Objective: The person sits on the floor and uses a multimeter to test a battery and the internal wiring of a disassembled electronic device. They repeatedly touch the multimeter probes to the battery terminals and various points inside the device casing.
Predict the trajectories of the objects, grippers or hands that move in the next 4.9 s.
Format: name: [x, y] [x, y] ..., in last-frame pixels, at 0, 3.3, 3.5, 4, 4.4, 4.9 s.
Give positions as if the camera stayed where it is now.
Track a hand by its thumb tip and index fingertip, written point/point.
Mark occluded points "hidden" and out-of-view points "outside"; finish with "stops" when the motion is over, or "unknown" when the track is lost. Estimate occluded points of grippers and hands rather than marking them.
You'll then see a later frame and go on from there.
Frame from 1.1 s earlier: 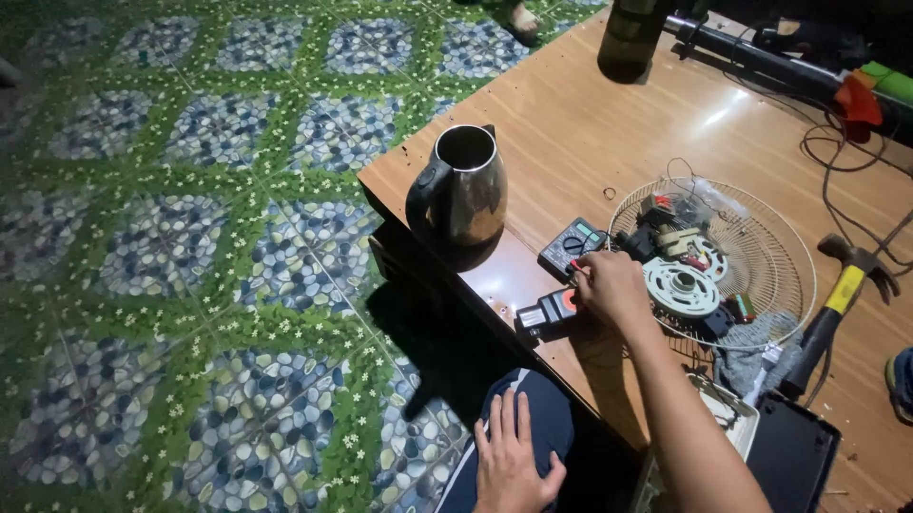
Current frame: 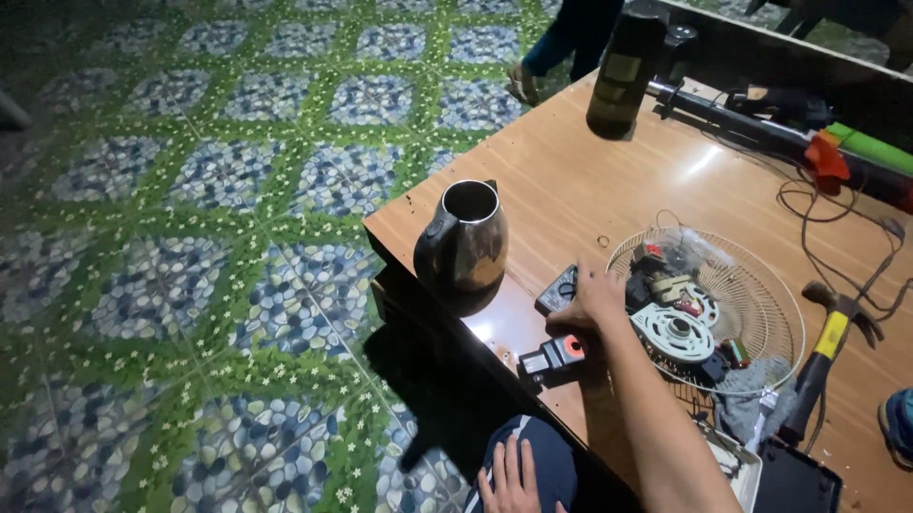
black digital multimeter: [565, 292] hidden hidden hidden hidden outside
left hand: [558, 503]/[526, 441] outside outside outside outside outside

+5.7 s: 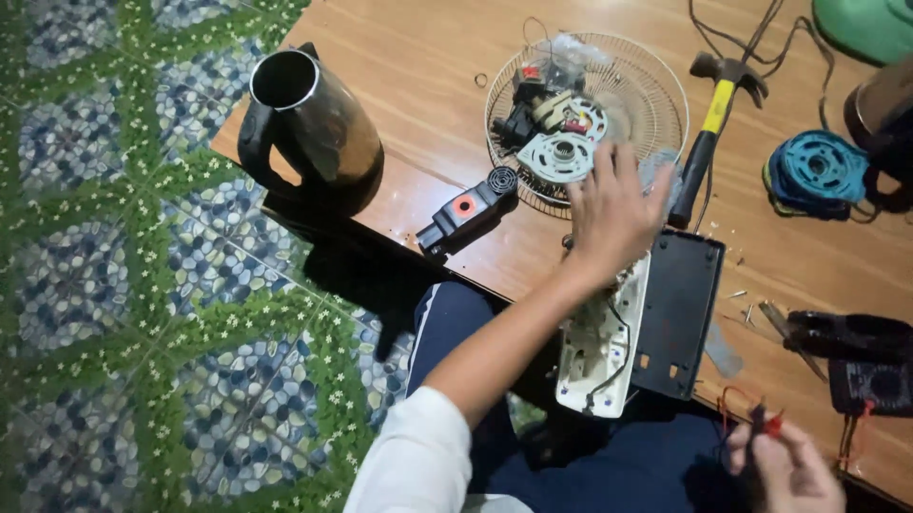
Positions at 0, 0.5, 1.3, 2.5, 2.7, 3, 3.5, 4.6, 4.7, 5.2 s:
red multimeter probe: [773, 425] [730, 465] [724, 463] [775, 427] [756, 443] [748, 455] [729, 454] [750, 420] [744, 417] [760, 413]
black multimeter probe: [756, 429] [715, 461] [711, 455] [768, 417] [759, 422] [745, 429] [720, 442] [737, 422] [733, 421] [750, 417]
green and orange 9V battery: hidden hidden hidden [749, 399] [745, 438] [730, 445] [682, 425] [713, 392] [709, 393] [725, 392]
left hand: [669, 168]/[638, 145] [656, 159]/[604, 149] [623, 142]/[607, 147] [781, 397]/[736, 400] [775, 442]/[739, 436] [758, 452]/[698, 448] [724, 421]/[709, 425] [718, 389]/[702, 385] [713, 388]/[701, 386] [717, 404]/[697, 386]
right hand: [760, 440]/[756, 423] [711, 466]/[730, 447] [710, 459]/[693, 459] [746, 423]/[762, 399] [748, 436]/[730, 412] [744, 454]/[718, 428] [704, 444]/[689, 430] [705, 407]/[730, 383] [702, 404]/[720, 383] [731, 400]/[746, 386]

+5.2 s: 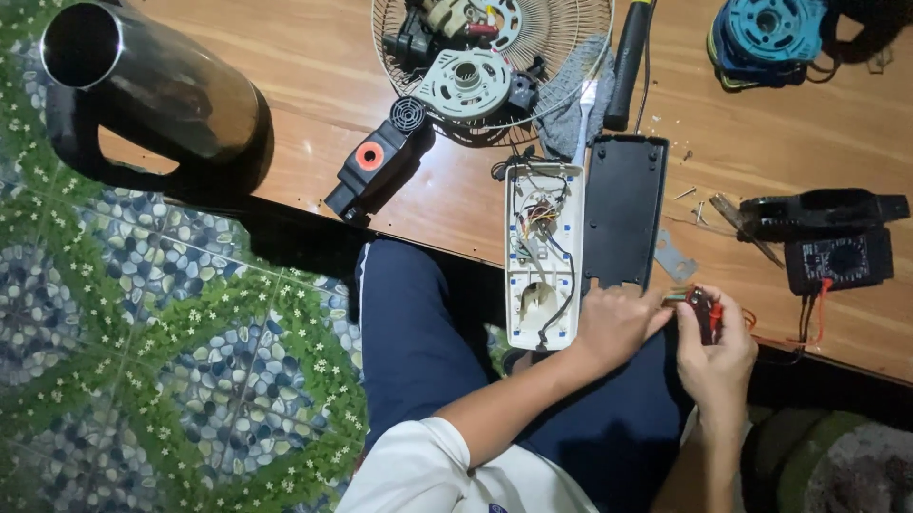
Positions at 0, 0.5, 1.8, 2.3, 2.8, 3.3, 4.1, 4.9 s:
red multimeter probe: [715, 316] [699, 318] [692, 309] [693, 319] [678, 346] [678, 344] [677, 343] [702, 343]
black multimeter probe: [705, 322] [689, 323] [682, 307] [683, 319] [666, 335] [663, 336] [661, 329] [662, 337]
green and orange 9V battery: [682, 298] [677, 300] [671, 290] [657, 290] stops
left hand: [674, 313]/[653, 298] [664, 305]/[651, 296] [660, 356]/[658, 343] [642, 382]/[635, 395] [656, 368]/[656, 362] [662, 351]/[669, 351] [657, 337]/[666, 348] [666, 352]/[658, 365]
right hand: [685, 309]/[700, 291] [670, 308]/[690, 289] [661, 298]/[681, 285] [649, 305]/[675, 297] [664, 346]/[674, 329] [667, 355]/[677, 338] [664, 351]/[674, 337] [683, 332]/[692, 316]

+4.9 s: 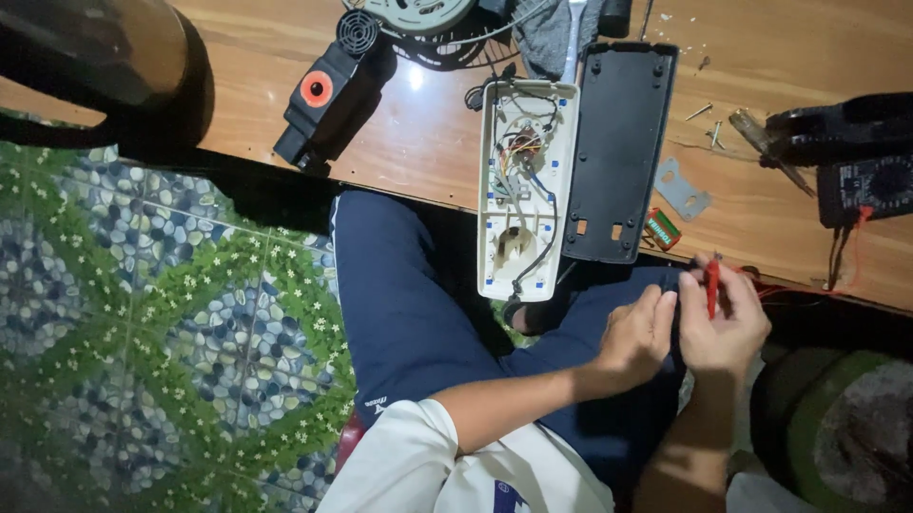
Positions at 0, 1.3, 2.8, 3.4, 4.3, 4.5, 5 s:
red multimeter probe: [712, 286] [680, 279] [666, 272] [669, 268] [668, 265] stops
black multimeter probe: [666, 282] [647, 277] [647, 262] [647, 259] [648, 258] [650, 256] [651, 250]
left hand: [670, 298]/[661, 313] [651, 280]/[647, 303] [648, 273]/[648, 296] [647, 272]/[650, 295] [651, 268]/[650, 290] [654, 266]/[651, 289] [654, 260]/[654, 286]
right hand: [690, 275]/[701, 257] [670, 284]/[680, 267] [664, 284]/[670, 283] [667, 282]/[673, 280] [669, 280]/[673, 277] stops

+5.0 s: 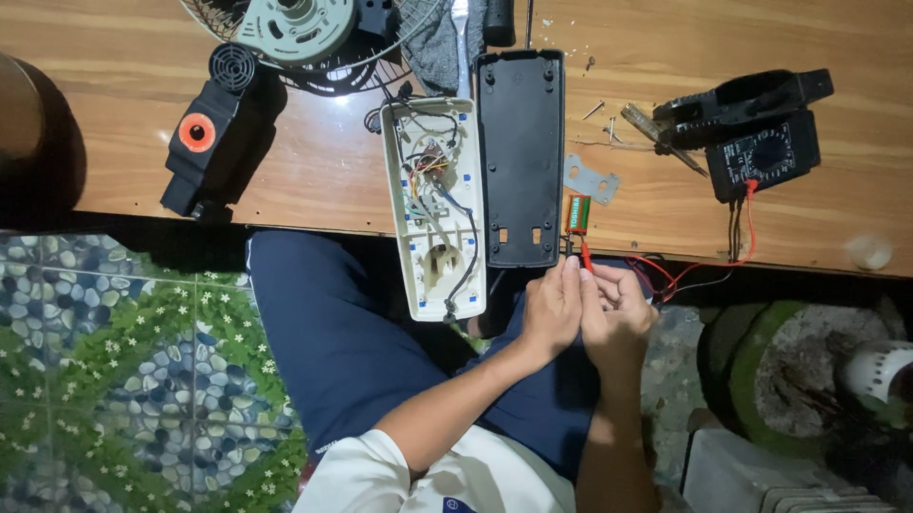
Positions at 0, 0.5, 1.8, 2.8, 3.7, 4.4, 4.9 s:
red multimeter probe: [586, 258] [584, 255] [588, 252] [591, 251] [807, 217] [776, 226] [810, 179]
right hand: [586, 271]/[590, 268] [587, 266]/[590, 263] [591, 262]/[596, 258] [594, 265]/[597, 261] [763, 199]/[798, 214] [749, 225]/[769, 214] [729, 195]/[835, 148]

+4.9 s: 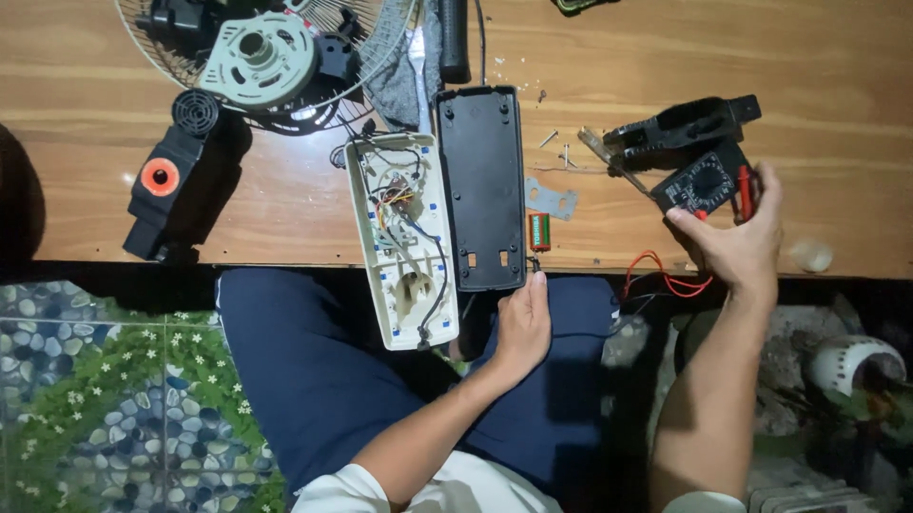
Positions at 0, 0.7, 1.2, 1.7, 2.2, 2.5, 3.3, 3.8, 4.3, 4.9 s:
black digital multimeter: [705, 182] [684, 207] stops
red multimeter probe: [745, 194] [708, 218] [715, 211] [718, 210] [719, 211] [718, 209] [730, 217] [720, 210] [712, 205] [720, 212]
right hand: [675, 212]/[763, 164] [692, 211]/[692, 199] [690, 209]/[693, 202] [687, 209]/[692, 205] [687, 209]/[693, 208] [690, 214]/[687, 201] [710, 204]/[707, 217] [688, 198]/[698, 207] [683, 209]/[695, 204] [678, 210]/[698, 202]

